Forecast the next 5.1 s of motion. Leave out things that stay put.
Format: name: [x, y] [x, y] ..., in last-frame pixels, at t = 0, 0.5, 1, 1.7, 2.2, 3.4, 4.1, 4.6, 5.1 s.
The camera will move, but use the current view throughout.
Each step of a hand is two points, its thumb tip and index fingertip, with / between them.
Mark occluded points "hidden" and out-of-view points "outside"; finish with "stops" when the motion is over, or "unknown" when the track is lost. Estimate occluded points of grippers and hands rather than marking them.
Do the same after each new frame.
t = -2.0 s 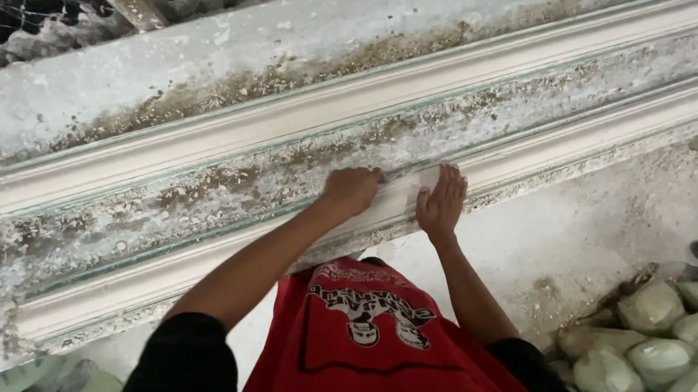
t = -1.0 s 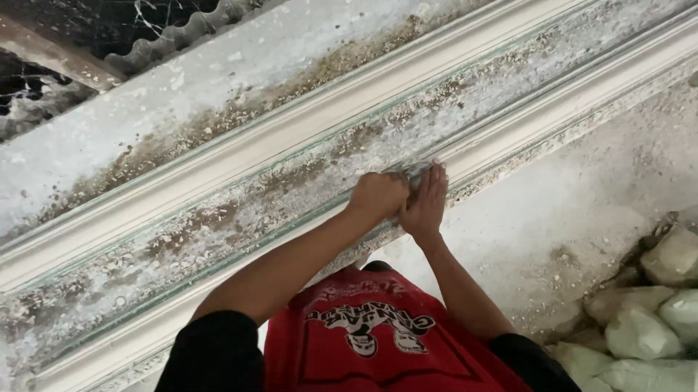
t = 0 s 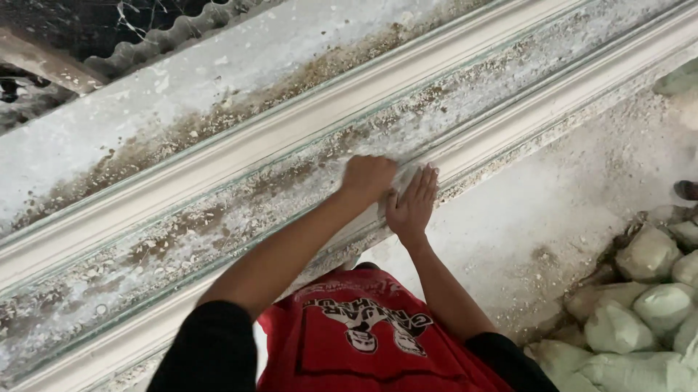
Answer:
metal scraper with purple handle: [400, 174] [272, 235] [343, 189] [393, 163] [398, 175] [473, 133] [480, 134] [358, 188] [483, 122]
left hand: [384, 181]/[384, 175] [257, 253]/[263, 228] [332, 204]/[336, 192] [387, 179]/[393, 164] [374, 196]/[390, 175] [456, 150]/[455, 147] [464, 149]/[461, 152] [348, 203]/[347, 194] [476, 132]/[464, 135]
right hand: [393, 188]/[422, 165] [394, 189]/[399, 165] [413, 177]/[423, 156] [481, 135]/[491, 118] [496, 130]/[497, 113] [502, 133]/[515, 112] [498, 131]/[528, 116] [501, 133]/[521, 113] [498, 135]/[518, 116]

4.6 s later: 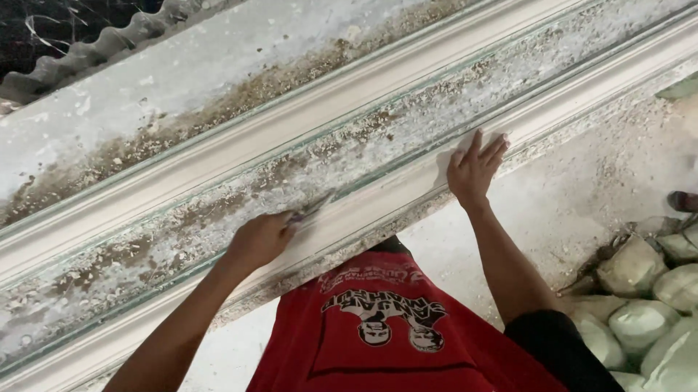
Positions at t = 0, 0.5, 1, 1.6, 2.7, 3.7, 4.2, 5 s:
metal scraper with purple handle: [306, 212] [440, 141] [397, 165] [419, 169] [454, 163] [487, 134] [497, 122] [518, 120]
left hand: [294, 229]/[296, 217] [431, 152]/[421, 154] [389, 177]/[379, 175] [399, 189]/[405, 171] [438, 186]/[446, 168] [468, 153]/[472, 139] [496, 133]/[481, 135] [486, 145]/[509, 123]
right hand: [459, 152]/[480, 131] [458, 154]/[479, 134] [468, 152]/[490, 134] [535, 121]/[541, 101] [543, 112]/[545, 97] [568, 95]/[584, 83] [570, 95]/[590, 83] [569, 105]/[596, 90]

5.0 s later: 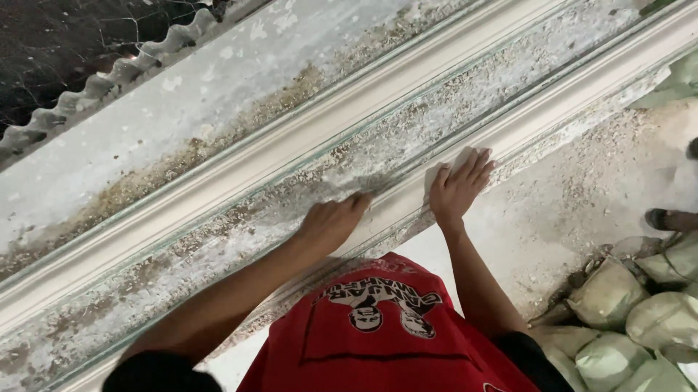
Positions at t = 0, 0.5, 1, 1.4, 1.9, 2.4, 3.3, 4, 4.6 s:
metal scraper with purple handle: [373, 192] [407, 175] [423, 167] [456, 153] [441, 171] [335, 211] [348, 205] [402, 174] [481, 121]
left hand: [337, 219]/[364, 194] [385, 193]/[395, 176] [407, 186]/[411, 174] [439, 171]/[439, 163] [419, 191]/[426, 170] [324, 231]/[330, 212] [339, 221]/[337, 203] [393, 188]/[390, 172] [474, 127]/[466, 120]
right hand: [447, 166]/[477, 151] [450, 165]/[477, 149] [447, 167]/[476, 153] [435, 168]/[478, 152] [439, 176]/[473, 158] [454, 170]/[482, 154] [455, 176]/[481, 159] [447, 177]/[473, 162] [434, 183]/[462, 163]

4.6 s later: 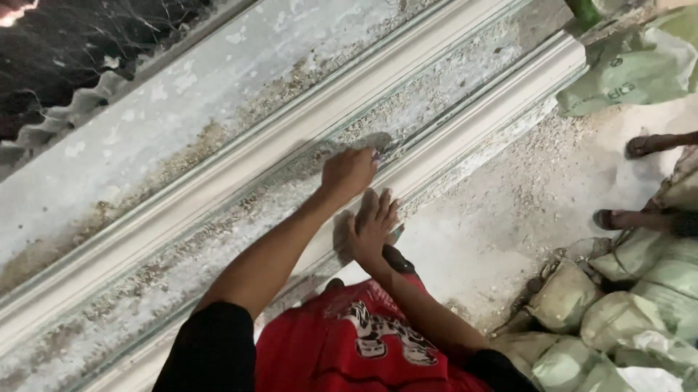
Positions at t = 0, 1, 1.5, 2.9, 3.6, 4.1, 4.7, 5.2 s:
metal scraper with purple handle: [381, 154] [358, 178] [375, 167] [444, 144] [440, 141] [465, 124] [413, 153] [466, 113]
left hand: [372, 161]/[368, 153] [350, 192]/[348, 181] [371, 182]/[365, 175] [429, 161]/[427, 150] [421, 159]/[421, 154] [452, 144]/[453, 145] [401, 167]/[406, 158] [455, 127]/[462, 118]
right hand: [350, 216]/[376, 194] [458, 129]/[480, 92] [454, 123]/[480, 90] [485, 107]/[484, 99] [497, 100]/[488, 93] [487, 120]/[495, 100] [479, 131]/[503, 101] [480, 133]/[502, 101]

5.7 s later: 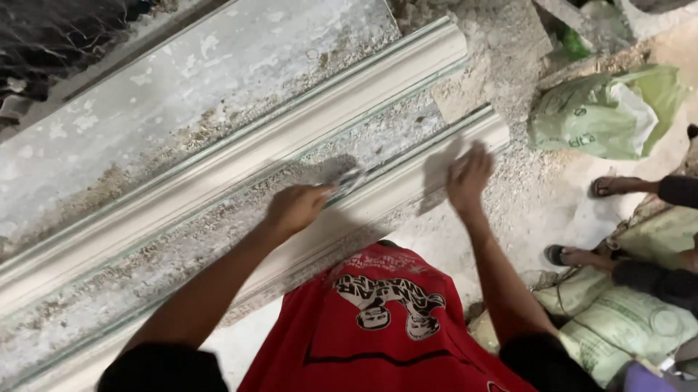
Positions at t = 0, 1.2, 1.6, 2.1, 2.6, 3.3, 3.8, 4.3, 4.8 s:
metal scraper with purple handle: [341, 184] [341, 207] [349, 197] [352, 196] [379, 181] [374, 200] [408, 176] [431, 168] [406, 168]
left hand: [325, 198]/[334, 189] [319, 222]/[335, 209] [327, 218]/[341, 203] [337, 216]/[345, 203] [361, 190]/[373, 181] [359, 232]/[358, 220] [381, 188]/[387, 182] [417, 187]/[412, 191] [397, 182]/[396, 181]
right hand: [452, 161]/[472, 142] [466, 149]/[493, 138] [468, 149]/[494, 138] [468, 148]/[495, 137] [464, 150]/[490, 139] [460, 156]/[485, 144] stops

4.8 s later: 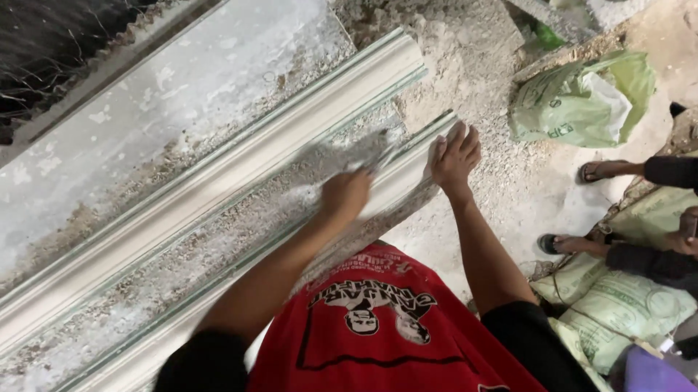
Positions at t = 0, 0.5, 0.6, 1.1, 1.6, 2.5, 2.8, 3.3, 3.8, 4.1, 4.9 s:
metal scraper with purple handle: [376, 163] [387, 156] [416, 141] [429, 136] [442, 123] [423, 160] [443, 137] [405, 172] [398, 118] [380, 126] [347, 136]
left hand: [368, 180]/[368, 178] [383, 168]/[380, 164] [408, 153]/[401, 154] [413, 143]/[412, 148] [432, 137]/[429, 142] [405, 179]/[409, 160] [428, 159]/[426, 163] [386, 194]/[387, 181] [390, 129]/[396, 134] [370, 141]/[377, 142] [316, 171]/[337, 142]
right hand: [441, 141]/[463, 124] [439, 143]/[466, 128] [440, 143]/[466, 127] [438, 148]/[466, 132] [443, 151]/[469, 135] [452, 148]/[476, 132] [450, 148]/[476, 131] [450, 147]/[476, 132] [446, 146]/[470, 131] [447, 144]/[473, 129] [439, 131]/[464, 113]

